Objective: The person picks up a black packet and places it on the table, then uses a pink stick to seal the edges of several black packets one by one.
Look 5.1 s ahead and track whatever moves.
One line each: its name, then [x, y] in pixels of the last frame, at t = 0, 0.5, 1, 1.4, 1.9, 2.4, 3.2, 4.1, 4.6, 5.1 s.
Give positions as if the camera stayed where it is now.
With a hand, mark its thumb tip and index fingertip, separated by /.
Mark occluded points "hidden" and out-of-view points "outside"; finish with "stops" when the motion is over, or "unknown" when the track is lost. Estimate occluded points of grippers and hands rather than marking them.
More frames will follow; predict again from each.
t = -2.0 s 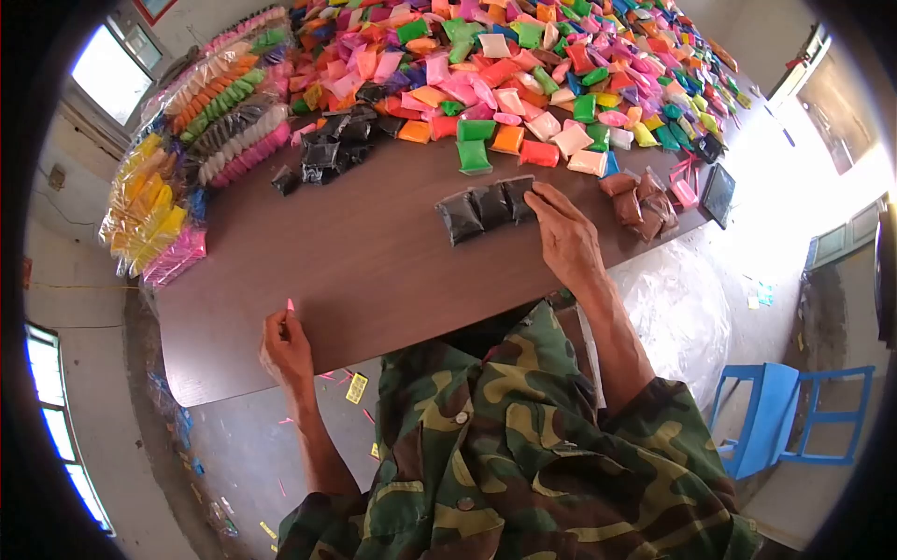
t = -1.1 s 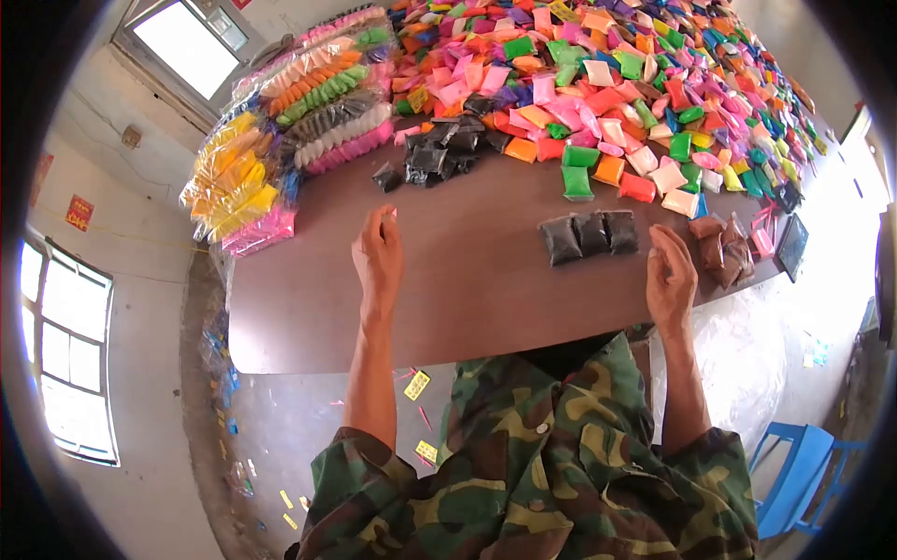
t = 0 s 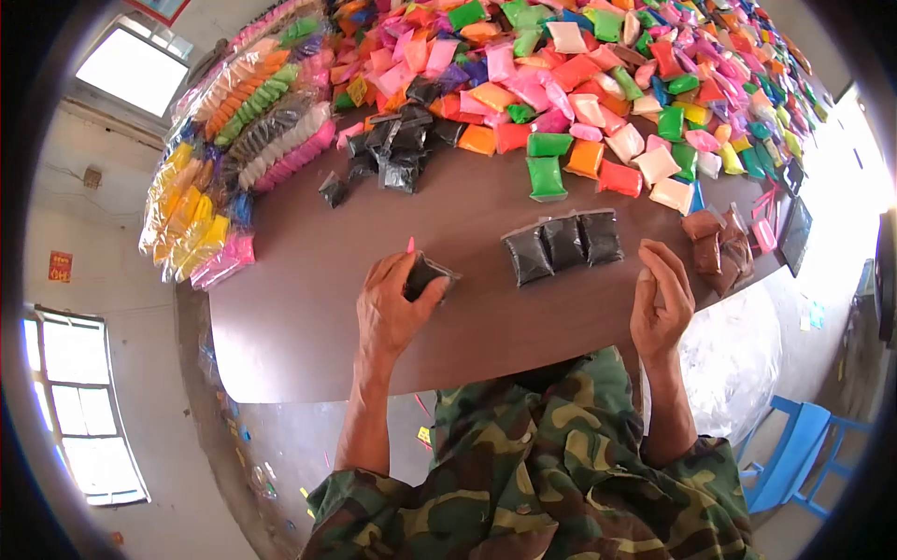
pink stick: [411, 248] [390, 286] [350, 294] [417, 334] [422, 333] [430, 332] [443, 330] [461, 311] [453, 340] [457, 333]
black packet: [430, 279] [435, 298] [464, 332] [457, 331] [458, 336] [466, 341] [459, 336] [467, 340] stops
black packet: [415, 279] [412, 298] [367, 301] [360, 305] stops
left hand: [438, 282]/[413, 255] [415, 312]/[397, 281] [367, 320]/[357, 297] [411, 344]/[409, 332] [417, 340]/[416, 338] [267, 382]/[267, 383] [432, 336]/[431, 331] [453, 314]/[449, 312] [440, 348]/[438, 344] [443, 338]/[440, 336]
right hand: [649, 267]/[642, 250] [458, 334]/[440, 311] [480, 356]/[462, 339] [472, 359]/[457, 340] [472, 361]/[460, 345] [472, 364]/[464, 342] [471, 362]/[461, 345] [474, 364]/[465, 350] [480, 372]/[472, 352] [480, 372]/[472, 354]

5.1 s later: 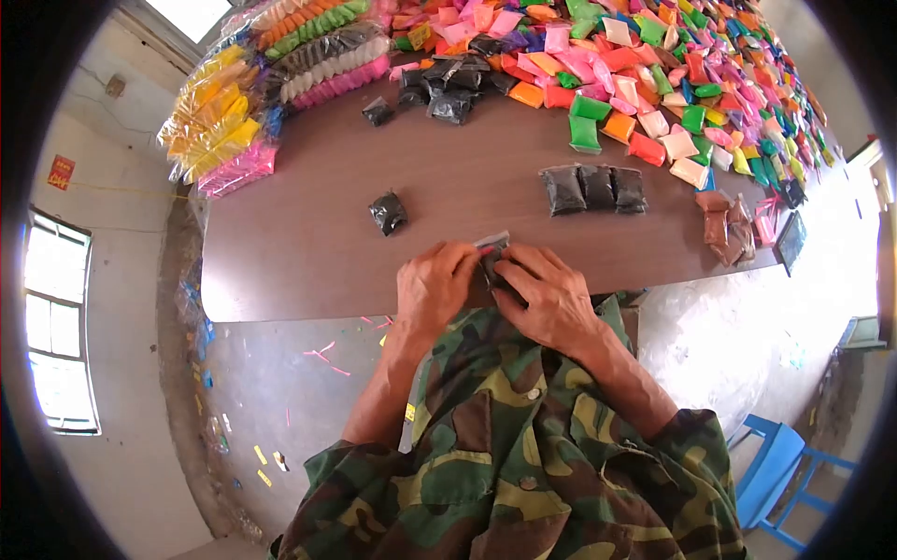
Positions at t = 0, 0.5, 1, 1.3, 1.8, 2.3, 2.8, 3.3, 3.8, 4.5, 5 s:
pink stick: [485, 251] [478, 233] [443, 248] stops
black packet: [495, 256] [493, 257] [494, 269] [484, 271] [481, 269] [481, 266] [486, 268] [482, 270] [482, 265] [490, 266] [496, 268]
left hand: [470, 254]/[466, 251] [466, 233]/[462, 230] [434, 253]/[429, 253] [440, 261]/[436, 261] stops
right hand: [503, 291]/[501, 267] [504, 288]/[501, 266] [505, 283]/[504, 263] [497, 288]/[490, 261] [489, 307]/[488, 264] [489, 316]/[487, 262] [501, 319]/[498, 263] [498, 322]/[493, 268] [494, 317]/[479, 269] [497, 319]/[489, 275] [514, 312]/[508, 270]

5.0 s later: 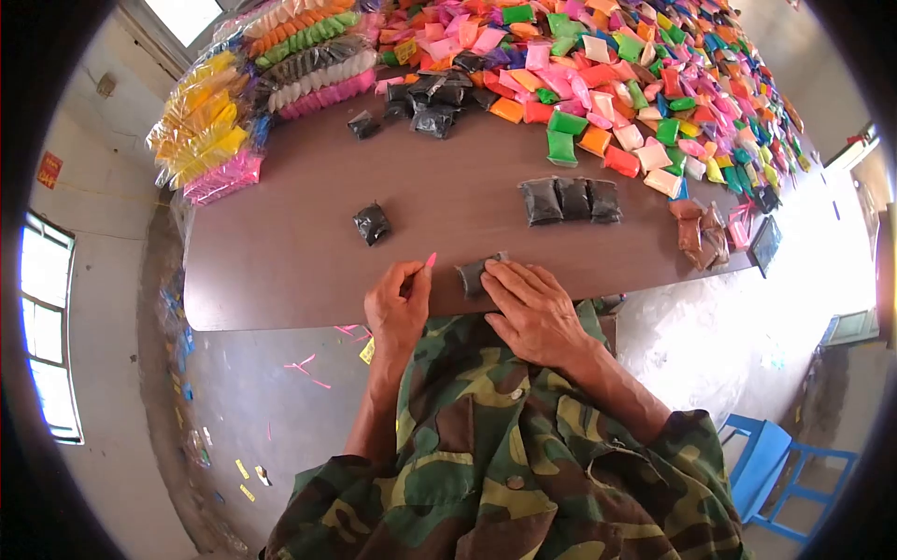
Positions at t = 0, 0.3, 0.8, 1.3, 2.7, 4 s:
pink stick: [430, 260] [429, 262] [428, 260] [453, 265] [487, 244] [451, 222]
black packet: [476, 276] [475, 282] [476, 281] [546, 263] [504, 280] [511, 272]
left hand: [426, 267]/[419, 268] [424, 269]/[418, 269] [422, 266]/[418, 265] [446, 273]/[440, 269] [483, 246]/[477, 245] [442, 228]/[434, 226]
right hand: [494, 318]/[489, 278] [492, 316]/[492, 272] [468, 313]/[469, 278] [558, 301]/[545, 287] [531, 314]/[515, 305] [519, 301]/[514, 278]

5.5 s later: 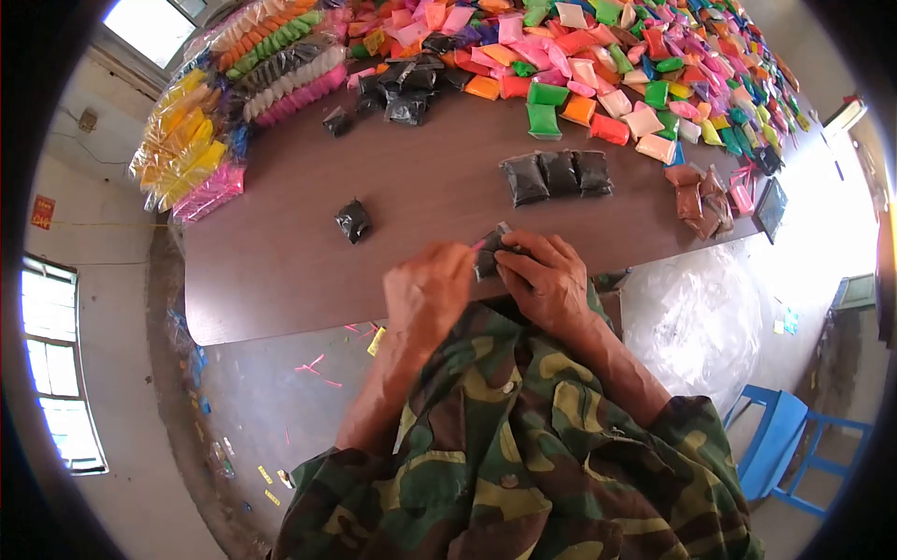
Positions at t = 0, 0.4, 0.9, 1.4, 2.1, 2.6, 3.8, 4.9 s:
pink stick: [478, 245] [488, 238] [448, 208] [456, 246] [443, 239] [466, 239] [439, 241] [351, 217]
black packet: [491, 253] [493, 252] [486, 253] [484, 252] [480, 251] [484, 251] [599, 226] [598, 222]
left hand: [470, 254]/[461, 257] [475, 240]/[467, 241] [441, 212]/[432, 218] [448, 255]/[440, 259] [441, 246]/[434, 252] [457, 247]/[450, 248] [434, 249]/[426, 254] [348, 226]/[342, 231]
right hand: [506, 270]/[504, 258] [505, 267]/[504, 257] [505, 267]/[504, 256] [500, 272]/[502, 252] [496, 272]/[495, 248] [500, 273]/[497, 251] [603, 253]/[602, 224] [616, 240]/[614, 213]

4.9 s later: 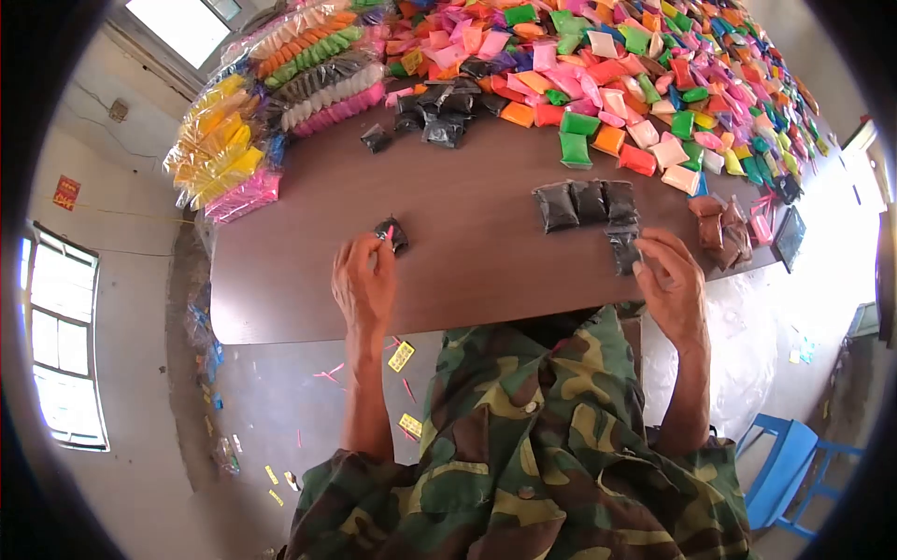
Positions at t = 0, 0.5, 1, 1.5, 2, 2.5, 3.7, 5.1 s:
pink stick: [388, 234] [466, 262] [445, 260] [440, 257] [439, 257] [440, 258] [441, 257] [464, 242]
black packet: [392, 235] [484, 272] [474, 264] [470, 264] [469, 257] [472, 256] [484, 264] [483, 253]
left hand: [384, 242]/[379, 246] [460, 268]/[454, 266] [440, 268]/[434, 270] [434, 263]/[428, 266] [434, 266]/[429, 269] [436, 267]/[430, 270] [436, 265]/[430, 267] [454, 246]/[451, 246]
right hand: [640, 269]/[639, 243] [515, 319]/[511, 297] [480, 317]/[476, 271] [478, 322]/[478, 268] [464, 320]/[467, 263] [467, 312]/[469, 266] [490, 324]/[492, 271] [480, 309]/[480, 264]

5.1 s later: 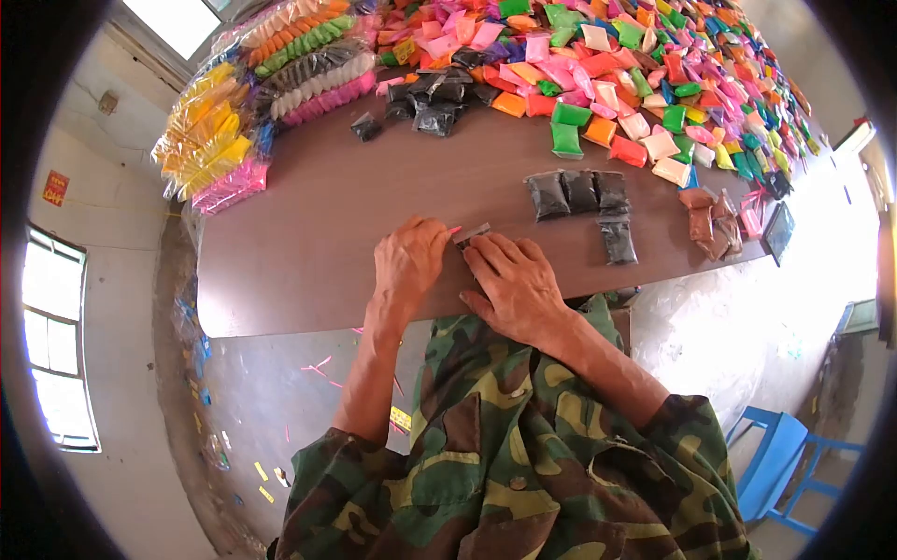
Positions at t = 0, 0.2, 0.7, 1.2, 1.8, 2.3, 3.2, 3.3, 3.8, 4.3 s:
pink stick: [454, 230] [469, 235] [485, 221] [462, 220] [414, 250] [458, 269] [389, 211] [450, 221] [319, 220] [385, 211]
black packet: [474, 241] [477, 238] [478, 239] [476, 241] [479, 244] [488, 249] [503, 261] stops
left hand: [445, 233]/[441, 234] [463, 235]/[458, 238] [478, 217]/[468, 220] [456, 219]/[446, 222] [407, 254]/[402, 259] [451, 269]/[441, 267] [389, 215]/[383, 219] [442, 225]/[439, 225] [318, 221]/[317, 228] [384, 215]/[378, 220]
right hand: [471, 298]/[471, 252] [470, 297]/[472, 251] [470, 295]/[472, 253] [474, 295]/[474, 252] [480, 291]/[478, 252] [487, 291]/[487, 260] [501, 282]/[506, 261] [500, 282]/[505, 261] [507, 276]/[510, 257] [510, 275]/[510, 258]

